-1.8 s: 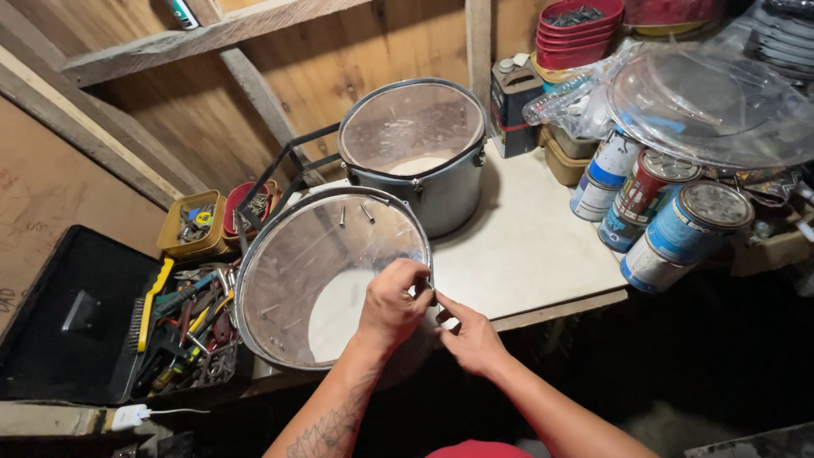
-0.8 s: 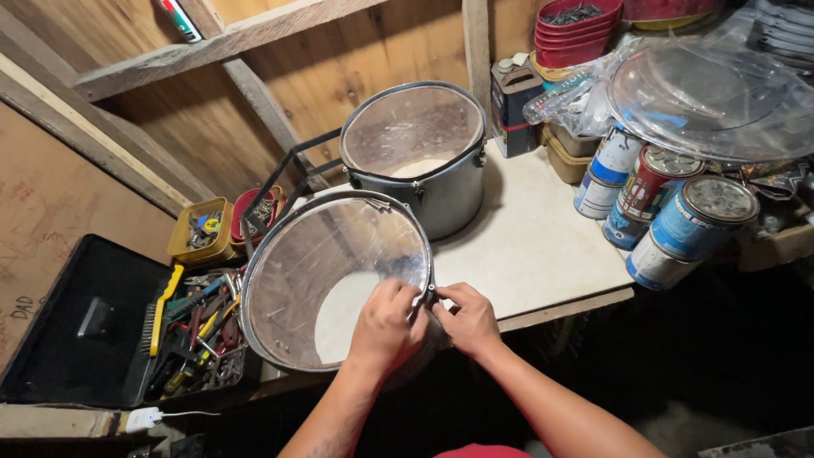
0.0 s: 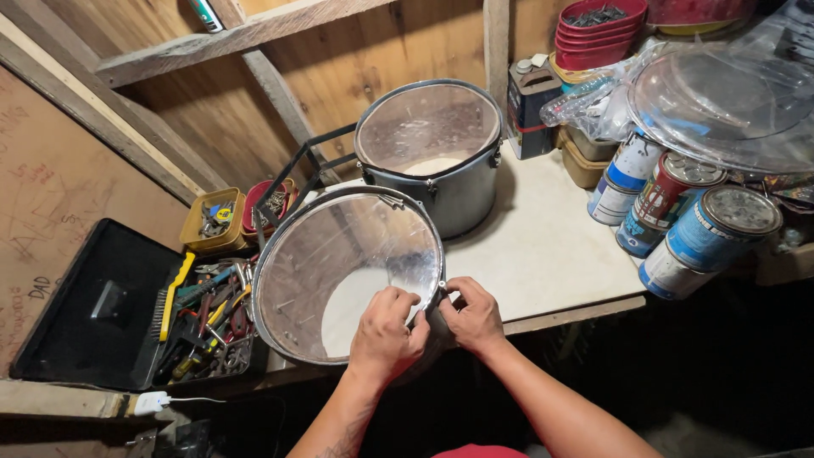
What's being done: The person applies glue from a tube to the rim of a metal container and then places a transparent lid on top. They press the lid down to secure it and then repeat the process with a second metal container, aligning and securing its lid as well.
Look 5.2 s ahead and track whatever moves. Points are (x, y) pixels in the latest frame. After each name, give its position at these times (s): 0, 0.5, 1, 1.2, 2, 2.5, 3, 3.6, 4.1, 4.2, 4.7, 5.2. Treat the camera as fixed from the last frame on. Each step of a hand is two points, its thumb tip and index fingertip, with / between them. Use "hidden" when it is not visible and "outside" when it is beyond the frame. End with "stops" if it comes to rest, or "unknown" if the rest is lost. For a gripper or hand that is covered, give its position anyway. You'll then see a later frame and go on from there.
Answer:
left hand: (418, 314)/(418, 299) (418, 315)/(416, 302) (417, 318)/(416, 307) (418, 319)/(416, 309) (419, 318)/(415, 313) (426, 317)/(423, 303) (434, 313)/(438, 283) (426, 312)/(424, 276) stops

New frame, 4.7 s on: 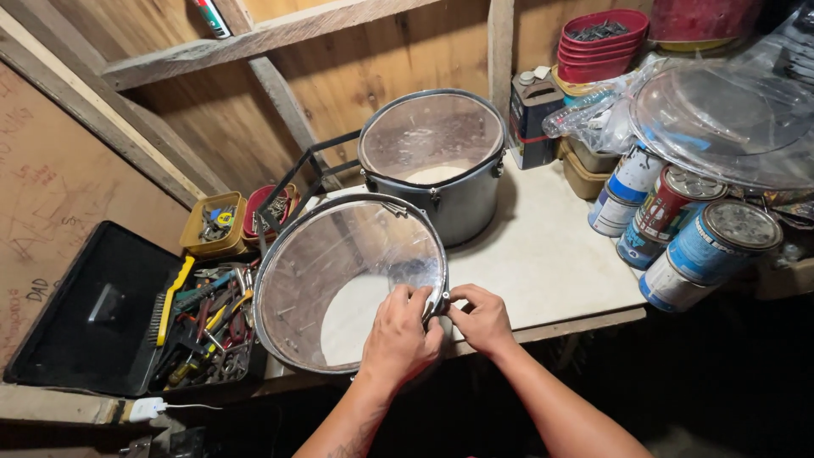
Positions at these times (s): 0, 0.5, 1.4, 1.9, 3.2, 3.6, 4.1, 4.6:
left hand: (432, 322)/(430, 290) (432, 322)/(429, 291) (432, 322)/(427, 296) (431, 322)/(426, 299) (431, 321)/(426, 298) (433, 321)/(426, 297) (432, 320)/(427, 301) (436, 391)/(419, 391)

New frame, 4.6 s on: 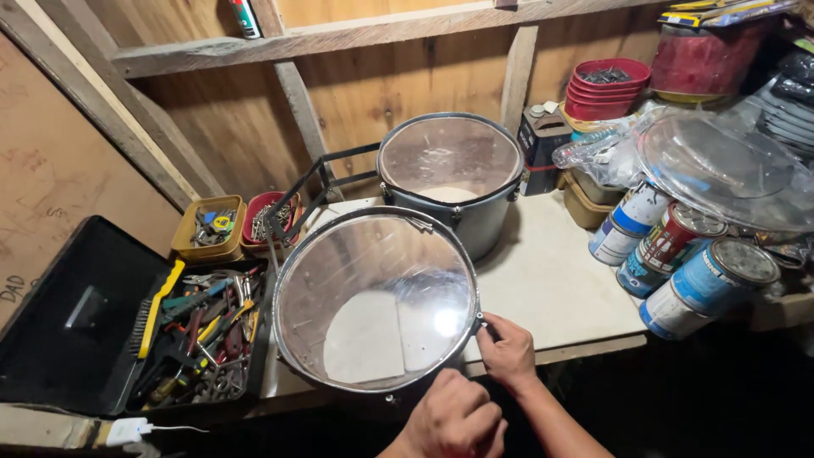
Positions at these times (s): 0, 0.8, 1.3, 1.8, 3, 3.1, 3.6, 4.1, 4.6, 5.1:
metal drum with clear head: (376, 303) hidden hidden (348, 321) (367, 267) (367, 267) (367, 267) (371, 263) stops
metal drum with clear head: (450, 181) (450, 181) (454, 178) (483, 194) (548, 222) stops
black metal drum carrier frame: (324, 170) (324, 170) (326, 171) (359, 162) (414, 158) stops
silver tension bolt: (418, 225) (418, 225) (418, 225) (418, 225) (440, 227) (438, 230) (412, 243) (462, 246) hidden hidden
right hand: (479, 327)/(476, 314) (489, 294)/(481, 272) (456, 248)/(455, 224) (477, 270)/(464, 243) (489, 324)/(477, 313) (492, 326)/(482, 312) (471, 290)/(462, 282) (461, 285)/(452, 265) (462, 285)/(453, 266) (456, 274)/(456, 264)

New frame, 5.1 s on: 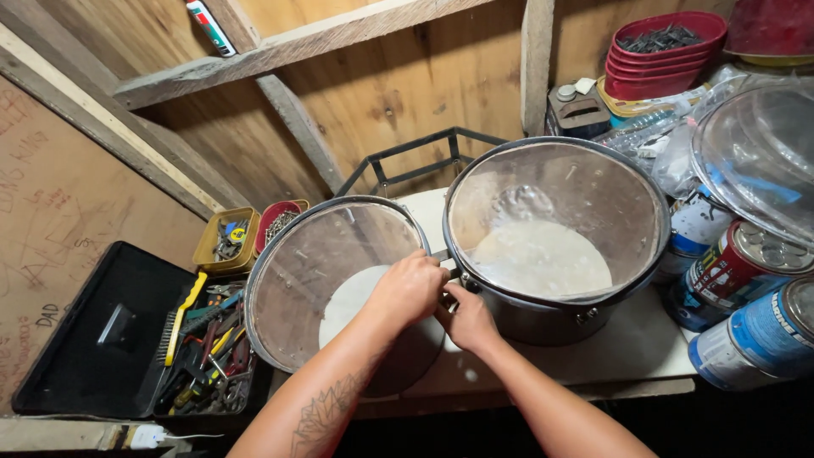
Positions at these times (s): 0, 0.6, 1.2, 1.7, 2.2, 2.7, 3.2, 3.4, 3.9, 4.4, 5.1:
metal drum with clear head: (342, 293) (343, 294) (338, 294) (331, 296) (329, 295) (326, 295) (323, 293) stops
left hand: (443, 287)/(436, 290) (449, 287)/(438, 291) (391, 288)/(389, 283) (323, 322)/(321, 317) (367, 320)/(364, 328) (406, 319)/(396, 326) (401, 318)/(395, 324) stops

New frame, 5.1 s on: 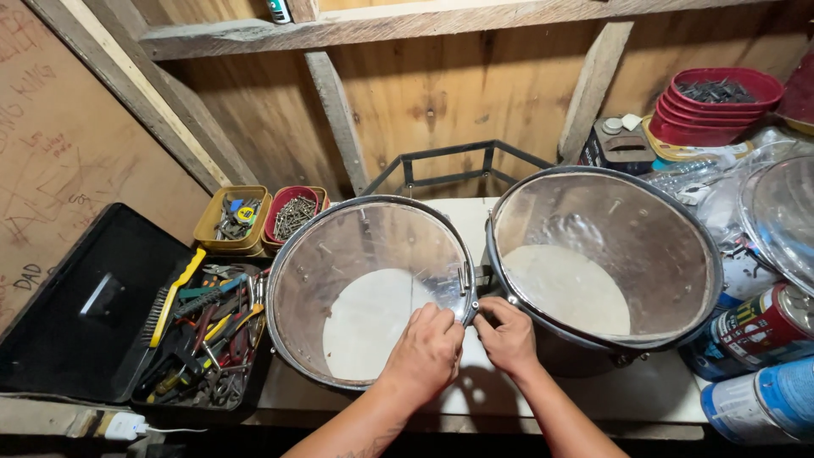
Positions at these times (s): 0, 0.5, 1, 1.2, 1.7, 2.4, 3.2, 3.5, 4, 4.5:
metal drum with clear head: (371, 296) (371, 296) (370, 296) (370, 296) (370, 296) (370, 295) (369, 299) (377, 296) (372, 338) (442, 399)
metal drum with clear head: (602, 267) (602, 267) (602, 267) (602, 267) (602, 267) (602, 267) (602, 267) (602, 270) (594, 274) (513, 212)
black metal drum carrier frame: (454, 163) (454, 163) (454, 163) (454, 163) (454, 163) (454, 163) (454, 163) (460, 164) (432, 179) (337, 220)
left hand: (454, 335)/(450, 344) (456, 334)/(452, 343) (453, 334)/(450, 344) (455, 335)/(452, 343) (455, 334)/(452, 343) (454, 334)/(451, 344) (397, 298)/(389, 285) (283, 266)/(288, 272) (269, 329)/(264, 355) outside
right hand: (476, 314)/(473, 310) (478, 313)/(471, 308) (479, 312)/(472, 305) (476, 314)/(475, 309) (475, 314)/(470, 305) (476, 313)/(467, 305) (501, 378)/(508, 347) (505, 447)/(517, 431) outside/(462, 405) (572, 406)/(547, 411)

